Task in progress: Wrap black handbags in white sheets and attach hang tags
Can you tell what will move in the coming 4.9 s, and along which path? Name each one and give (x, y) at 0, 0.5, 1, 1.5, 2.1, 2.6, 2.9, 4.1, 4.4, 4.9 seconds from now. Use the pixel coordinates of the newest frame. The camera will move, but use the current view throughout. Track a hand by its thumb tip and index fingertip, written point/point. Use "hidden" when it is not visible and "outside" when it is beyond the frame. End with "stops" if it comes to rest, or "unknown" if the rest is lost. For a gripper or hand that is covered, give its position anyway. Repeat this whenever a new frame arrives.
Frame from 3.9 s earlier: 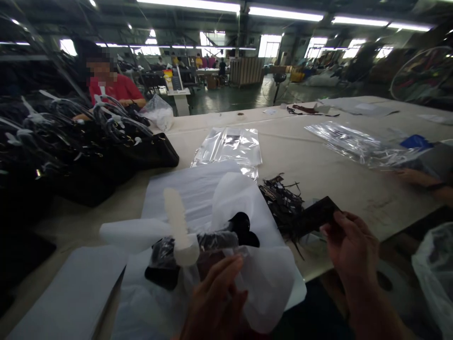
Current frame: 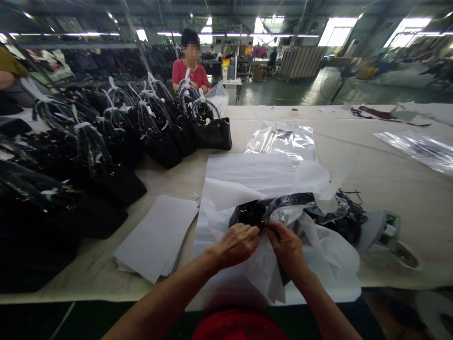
black handbag with wrapped handles: (271, 222) (271, 223) (280, 218) stops
black and gold hang tag: (282, 267) (277, 274) (276, 260) (278, 231) (279, 218) (278, 215) (278, 214) (273, 217) stops
left hand: (255, 238)/(253, 245) (261, 246)/(261, 247) (266, 255)/(268, 247) (271, 259)/(266, 252) (278, 258)/(274, 241) (278, 248)/(281, 232) (280, 251)/(283, 231) (269, 236)/(268, 235) (266, 235)/(268, 241) (263, 233)/(265, 241)
right hand: (267, 230)/(265, 230) (270, 248)/(268, 233) (276, 257)/(268, 250) (278, 227)/(276, 223) (279, 214)/(276, 217) (286, 236)/(286, 233) (281, 236)/(281, 233) (275, 235)/(275, 238) stops

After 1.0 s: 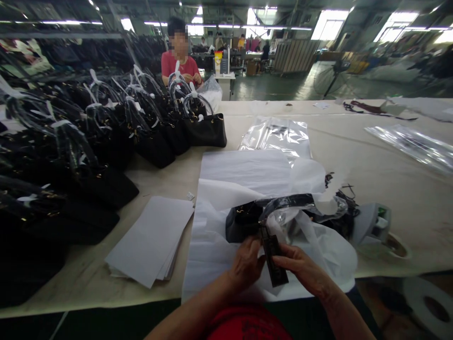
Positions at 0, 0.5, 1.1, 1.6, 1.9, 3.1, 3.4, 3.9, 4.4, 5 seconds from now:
black handbag with wrapped handles: (269, 223) (269, 223) (269, 223) (269, 223) (269, 223) (282, 217) (280, 220) (283, 218) stops
black and gold hang tag: (275, 261) (276, 231) (277, 218) (275, 214) (275, 214) (270, 217) stops
left hand: (264, 256)/(266, 247) (269, 261)/(264, 254) (277, 260)/(272, 241) (276, 250)/(279, 233) (278, 252)/(281, 231) (267, 236)/(266, 235) (263, 236)/(265, 241) (260, 233)/(263, 241) (259, 235)/(261, 242) (258, 233)/(258, 239)
right hand: (274, 259)/(266, 251) (276, 227)/(274, 223) (276, 214)/(273, 216) (284, 236)/(284, 232) (278, 236)/(279, 233) (273, 234)/(273, 237) (271, 237)/(270, 239) (271, 237)/(270, 237) (271, 236)/(271, 236) (273, 235)/(272, 235)

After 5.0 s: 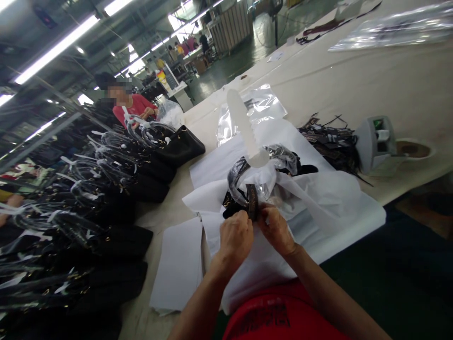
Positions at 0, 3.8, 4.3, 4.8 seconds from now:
black handbag with gold emblem: (126, 242) (120, 239) (131, 218) (149, 181)
left hand: (245, 220)/(249, 226) (75, 210)/(49, 223) unknown

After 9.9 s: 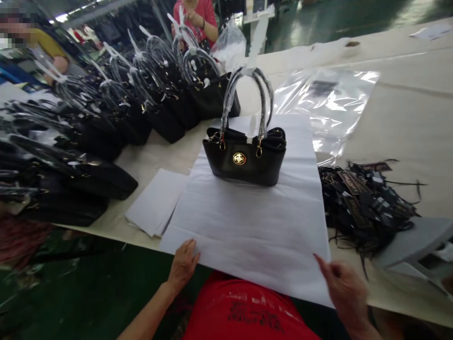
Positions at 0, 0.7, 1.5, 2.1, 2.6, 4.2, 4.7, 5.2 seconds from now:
black handbag with gold emblem: (245, 159) (245, 159) (245, 159) (245, 159) (249, 153) hidden hidden (247, 197)
white wrapping sheet: (248, 212) (258, 212) (240, 204) (234, 155) (249, 164) (257, 164) (240, 173) (238, 193)
left hand: (196, 252)/(197, 241) (188, 268)/(190, 254) (206, 182)/(212, 184) (234, 144)/(240, 132) (248, 148)/(245, 134) unknown

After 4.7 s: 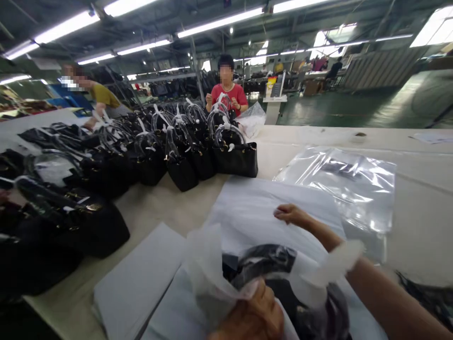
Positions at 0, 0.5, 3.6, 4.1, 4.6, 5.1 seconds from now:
black handbag with gold emblem: hidden (275, 320) (271, 305) (280, 312) (279, 302) (262, 300)
white wrapping sheet: (255, 255) outside outside outside (255, 309) (242, 336)
right hand: (274, 218)/(277, 220) outside/(270, 329) outside (246, 319)/(246, 338) outside/(257, 314) outside

